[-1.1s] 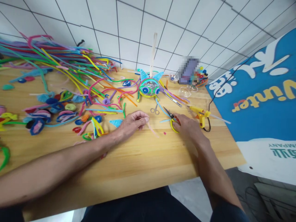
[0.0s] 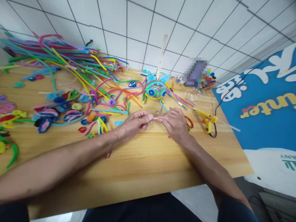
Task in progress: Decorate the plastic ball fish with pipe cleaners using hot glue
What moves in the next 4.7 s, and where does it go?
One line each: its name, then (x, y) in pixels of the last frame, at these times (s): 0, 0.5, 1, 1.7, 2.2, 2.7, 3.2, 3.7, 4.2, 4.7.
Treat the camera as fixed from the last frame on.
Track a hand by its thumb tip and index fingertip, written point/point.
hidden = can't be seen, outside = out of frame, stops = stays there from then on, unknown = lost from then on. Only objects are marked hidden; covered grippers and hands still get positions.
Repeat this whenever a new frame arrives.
left hand: (157, 116)/(150, 122) (156, 120)/(154, 119) (152, 120)/(151, 119) (146, 119)/(146, 121) (146, 118)/(145, 121) (153, 120)/(152, 118) (154, 124)/(152, 128) (151, 125)/(150, 129) (152, 123)/(151, 125) (150, 118)/(153, 118)
right hand: (157, 119)/(155, 120) (158, 121)/(156, 124) (159, 121)/(155, 123) (163, 117)/(162, 118) (164, 116)/(162, 111) (159, 119)/(157, 120) (157, 123)/(152, 123) (159, 122)/(155, 123) (160, 120)/(158, 122) (165, 116)/(162, 118)

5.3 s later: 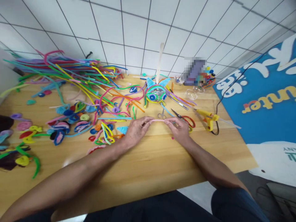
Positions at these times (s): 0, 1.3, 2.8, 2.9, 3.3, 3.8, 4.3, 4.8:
short pink pipe cleaner: (159, 120) (165, 118) (156, 122) stops
yellow hot glue gun: (209, 117) (209, 117) (209, 117) (209, 117) (208, 116) (191, 100) (178, 100) (180, 97)
left hand: (152, 122)/(155, 120) (126, 134)/(129, 123) (156, 105)/(151, 87) (157, 105)/(151, 88) (156, 106)/(150, 88) (157, 106)/(150, 86) (157, 107)/(154, 87) (157, 106)/(155, 86)
right hand: (166, 121)/(164, 122) (166, 119)/(164, 121) (201, 126)/(202, 130) (210, 126)/(211, 129) (202, 118)/(203, 120) (187, 107)/(184, 110) (176, 107)/(175, 107) (176, 103)/(173, 104)

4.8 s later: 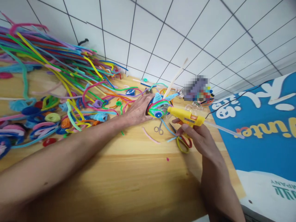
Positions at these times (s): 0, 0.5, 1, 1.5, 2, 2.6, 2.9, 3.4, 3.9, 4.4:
yellow hot glue gun: (186, 116) (180, 123) (175, 123) (176, 123) (175, 123) (174, 124) (175, 123) (176, 123) (174, 123) (172, 124)
right hand: (181, 123)/(175, 121) (177, 130)/(174, 125) (175, 130)/(172, 129) (174, 129)/(174, 129) (174, 130)/(173, 129) (173, 130)/(172, 129) (174, 129)/(173, 128) (175, 130)/(174, 129) (174, 129)/(173, 128) (173, 130)/(171, 128)

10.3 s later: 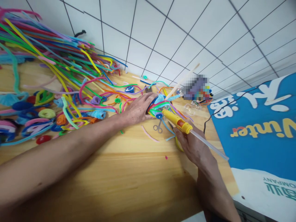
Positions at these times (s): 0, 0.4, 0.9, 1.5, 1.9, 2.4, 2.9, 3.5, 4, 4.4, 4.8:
short pink pipe cleaner: (149, 134) (149, 134) (149, 134) (149, 134) (149, 134) (149, 134) (149, 134) (149, 134) (149, 135) (153, 130) (167, 116)
yellow hot glue gun: (177, 121) (177, 121) (175, 122) (175, 122) (177, 122) (179, 120) (224, 130) (207, 133) stops
right hand: (175, 127)/(175, 128) (175, 128)/(175, 128) (174, 129)/(174, 129) (174, 128)/(174, 129) (175, 128)/(175, 128) (177, 127)/(177, 129) (215, 133)/(211, 132) (204, 139)/(206, 140) (155, 143)/(155, 139) (158, 136)/(156, 135) (171, 115)/(173, 116)

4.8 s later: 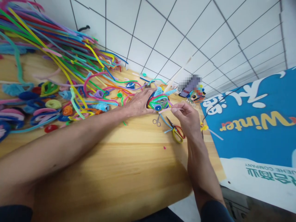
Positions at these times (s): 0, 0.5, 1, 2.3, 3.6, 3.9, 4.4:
short pink pipe cleaner: (166, 110) (163, 101) (162, 101) (161, 103) stops
left hand: (156, 112)/(158, 90) (156, 112)/(158, 90) (158, 114)/(159, 90) (155, 104)/(158, 93) stops
right hand: (170, 108)/(172, 109) (169, 100)/(169, 102) (168, 100)/(168, 102) stops

